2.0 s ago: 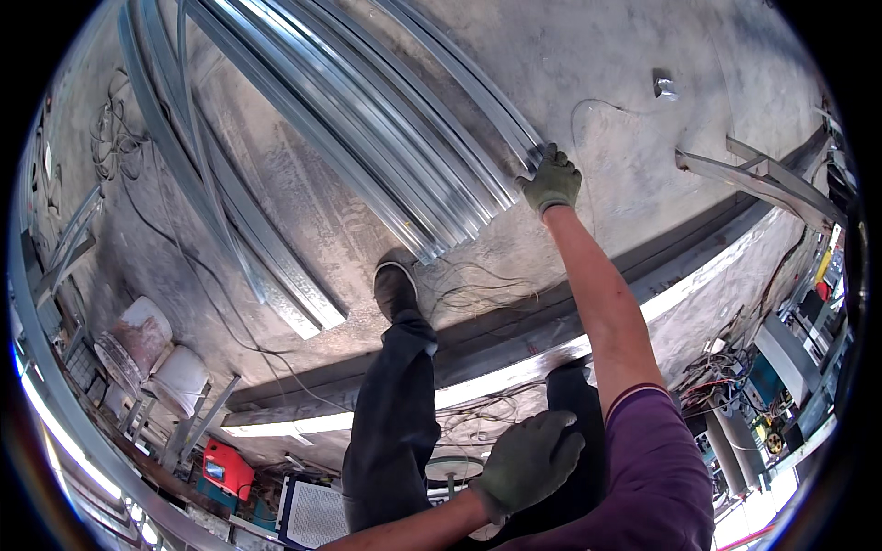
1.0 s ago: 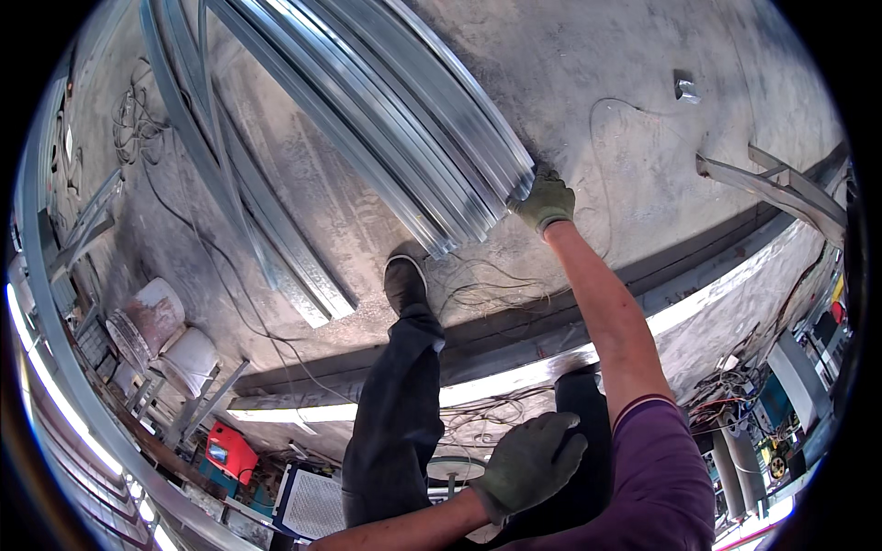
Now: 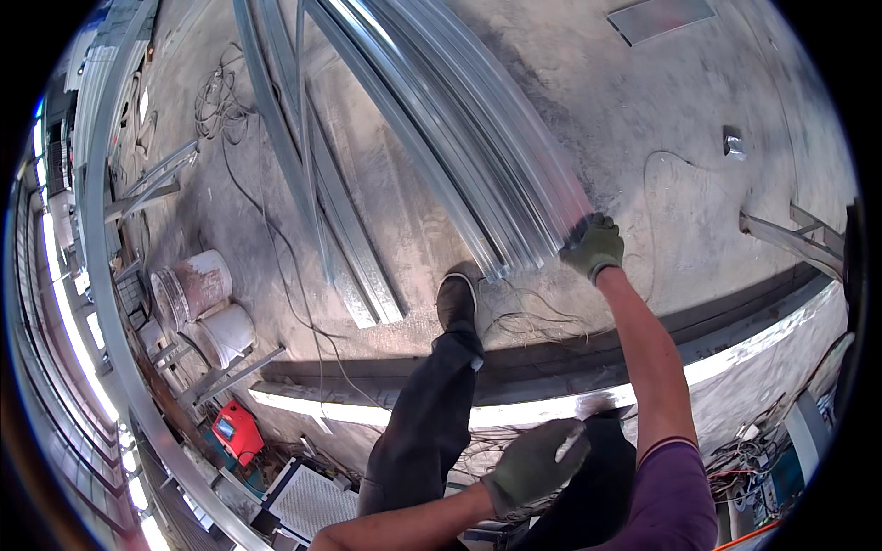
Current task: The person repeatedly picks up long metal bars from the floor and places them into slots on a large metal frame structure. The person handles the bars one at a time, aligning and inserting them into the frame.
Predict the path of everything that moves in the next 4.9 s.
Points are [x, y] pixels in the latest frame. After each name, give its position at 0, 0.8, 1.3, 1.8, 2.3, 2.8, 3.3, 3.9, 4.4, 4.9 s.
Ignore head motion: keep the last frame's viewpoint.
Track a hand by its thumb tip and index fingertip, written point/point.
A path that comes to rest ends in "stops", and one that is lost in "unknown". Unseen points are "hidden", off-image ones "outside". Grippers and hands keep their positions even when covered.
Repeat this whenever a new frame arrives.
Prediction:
bundle of long metal bars: [510, 124] [503, 244] [463, 222] [457, 277] [585, 254] [577, 549] outside hidden hidden hidden
left hand: [585, 444]/[579, 425] [536, 520]/[571, 468] [557, 492]/[552, 426] [549, 469]/[561, 468] [598, 473]/[620, 447] [556, 462]/[584, 432] [581, 535]/[597, 504] unknown
right hand: [568, 255]/[599, 223] outside/[555, 522] [565, 540]/[582, 502] outside/[560, 546] outside/[600, 505] outside outside unknown

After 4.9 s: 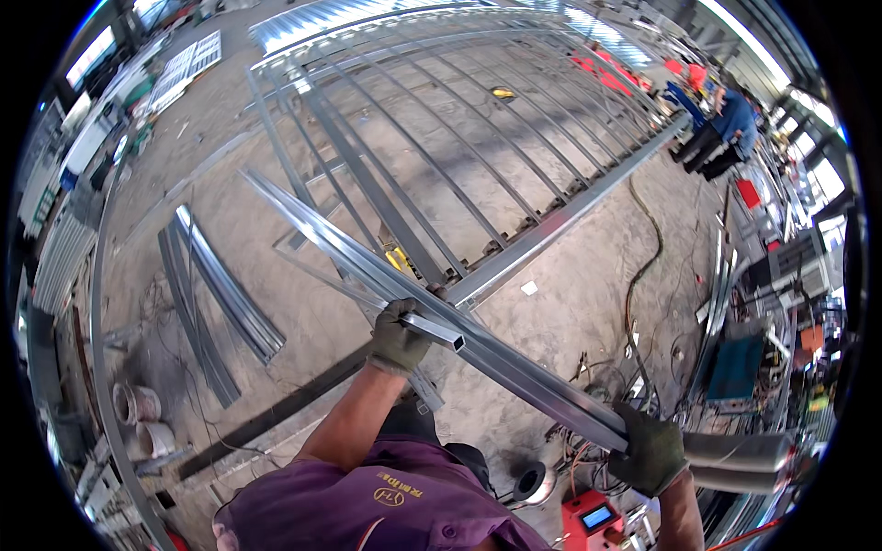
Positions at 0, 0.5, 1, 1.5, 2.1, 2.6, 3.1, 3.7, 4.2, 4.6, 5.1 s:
bundle of long metal bars: [402, 292] [449, 285] [520, 292] [507, 290] [469, 280] [448, 301] [475, 286] [556, 227] [612, 185] [639, 149] [648, 129]
left hand: [411, 306]/[432, 290] [473, 311]/[483, 298] [555, 326]/[560, 320] [607, 343]/[606, 349] [611, 346]/[605, 357] [453, 323]/[476, 308] [500, 300]/[519, 295] [586, 224]/[599, 224] [632, 195]/[642, 202] [653, 168]/[662, 171] [661, 152]/[668, 153]
right hand: [614, 454]/[620, 411] [651, 411]/[645, 383] [675, 390]/[670, 369] [652, 365]/[641, 345] [626, 368]/[615, 339] [615, 375]/[607, 358] [640, 361]/[635, 345] [664, 299]/[660, 282] [693, 265]/[691, 253] [712, 237]/[712, 229] [715, 217]/[712, 209]

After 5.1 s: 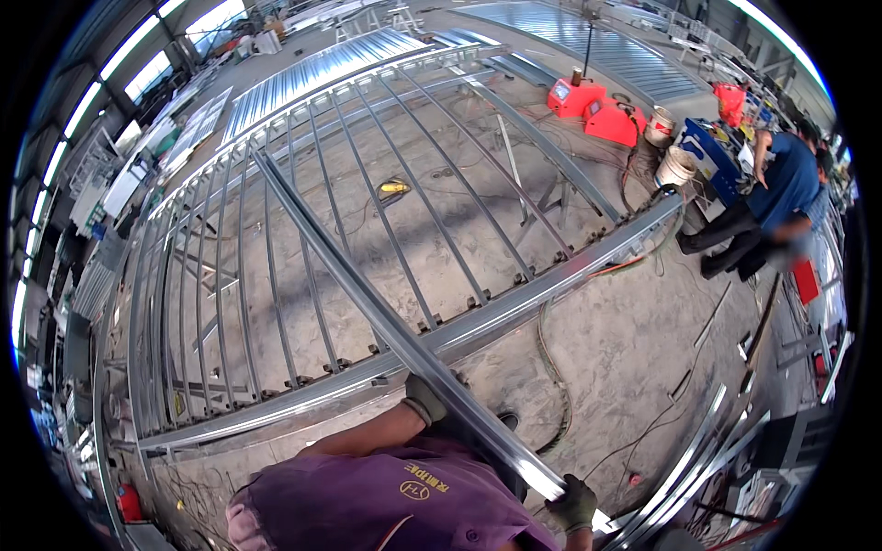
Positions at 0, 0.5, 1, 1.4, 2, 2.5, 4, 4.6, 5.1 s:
bundle of long metal bars: [383, 320] [425, 273] [442, 251] [439, 250] [448, 227] [454, 229] [429, 233] [456, 254] [457, 262]
long square metal bar: hidden hidden hidden hidden hidden [488, 173] [511, 139] [544, 161] [541, 169]
left hand: [429, 360]/[441, 367] [451, 299]/[469, 296] [464, 280]/[469, 283] [498, 279]/[497, 277] [511, 245]/[523, 252] [510, 189]/[519, 202] [466, 237]/[447, 242] stops
right hand: [550, 499]/[565, 478] [611, 399]/[616, 376] [622, 334]/[620, 324] [618, 321]/[619, 314] [644, 299]/[648, 293] [637, 314]/[644, 317] [576, 249]/[584, 256] [586, 232]/[599, 237] [579, 238]/[591, 244]

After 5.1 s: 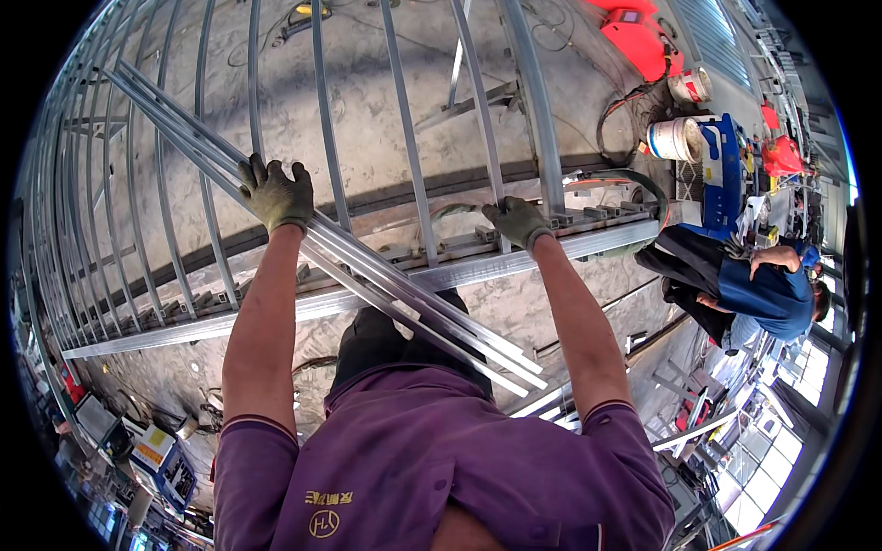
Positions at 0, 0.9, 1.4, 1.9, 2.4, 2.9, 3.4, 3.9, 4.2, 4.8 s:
bundle of long metal bars: [280, 207] [264, 199] [249, 182] [254, 198] [250, 189] [261, 194] [260, 195] [275, 207] [299, 220] [298, 219]
long square metal bar: [477, 83] [545, 83] stops
long square metal bar: hidden hidden hidden hidden [411, 77] [520, 36] [512, 42] [506, 57] [526, 83] [530, 89]
left hand: [296, 165]/[277, 164] [297, 171]/[278, 170] [289, 176]/[262, 163] [302, 199]/[311, 213] [380, 148]/[367, 131] [334, 202]/[315, 188] [332, 205]/[317, 197] stops
right hand: [483, 209]/[502, 215] [501, 283]/[499, 284] [473, 323]/[480, 313] [486, 354]/[494, 341] [499, 312]/[509, 317] [526, 229]/[531, 237] [518, 195]/[524, 205] [524, 197]/[536, 193] [531, 196]/[543, 199] [538, 191]/[545, 195]

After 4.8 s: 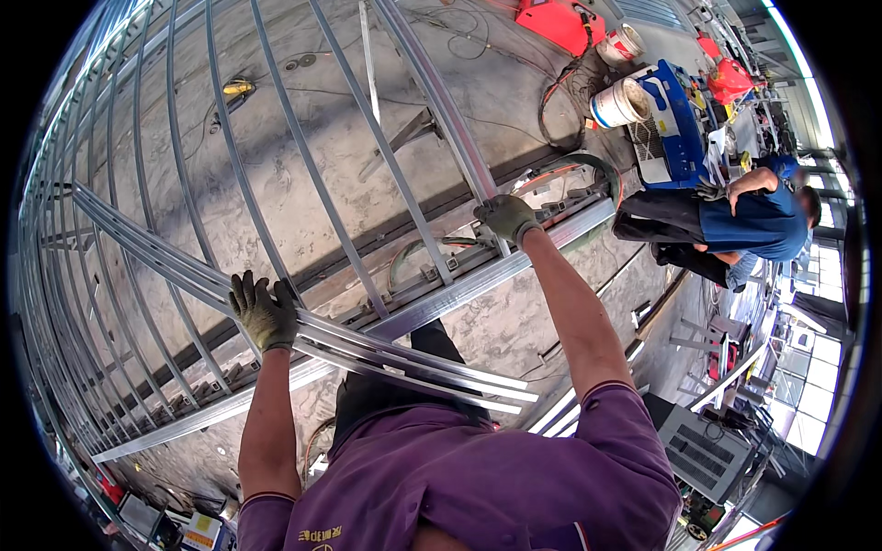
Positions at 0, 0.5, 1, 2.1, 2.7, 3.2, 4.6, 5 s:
bundle of long metal bars: [255, 306] [256, 304] [253, 306] [239, 299] [210, 318] [210, 318] [253, 321] [248, 323]
long square metal bar: [441, 110] [439, 111] [438, 114] [442, 82] stops
long square metal bar: hidden hidden hidden hidden [187, 313] [256, 206] [436, 25] [444, 29]
left hand: [278, 285]/[266, 281] [279, 284]/[267, 281] [280, 284]/[268, 280] [285, 281]/[270, 278] [286, 288]/[296, 292] [340, 218]/[357, 221] [310, 297]/[289, 282] [312, 299]/[288, 283]
right hand: [476, 210]/[486, 211] [488, 218]/[501, 219] [488, 216]/[500, 215] [461, 342]/[467, 335] [486, 358]/[487, 355] [506, 367]/[515, 366] [490, 203]/[501, 212] [503, 201]/[512, 210]

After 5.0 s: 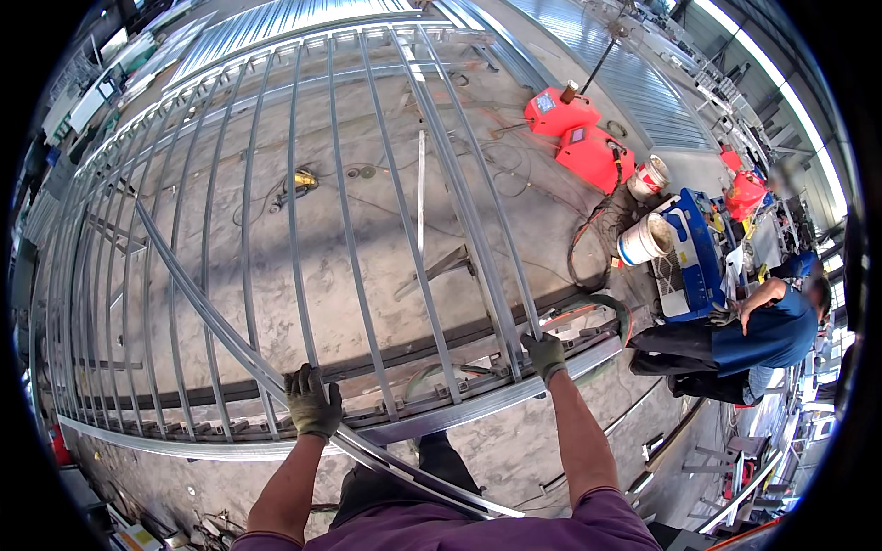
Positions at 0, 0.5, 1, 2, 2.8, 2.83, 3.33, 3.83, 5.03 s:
bundle of long metal bars: [276, 386] [283, 387] [284, 385] [286, 386] [279, 380] [281, 379] [293, 383] [298, 387] [287, 378]
long square metal bar: [491, 179] [507, 208] [520, 237] [530, 233] stops
left hand: [336, 387]/[319, 367] [335, 386]/[318, 367] [330, 384]/[318, 367] [328, 384]/[316, 367] [332, 384]/[318, 366] [333, 384]/[319, 366] [298, 383]/[287, 376] [313, 364]/[321, 378] [366, 399]/[341, 384]
right hand: [524, 338]/[532, 347] [537, 335]/[545, 338] [559, 344]/[568, 339] [553, 339]/[559, 338] [471, 460]/[474, 452] [459, 477]/[464, 469] [470, 485]/[481, 479] [506, 513]/[511, 504] [546, 333]/[546, 341]

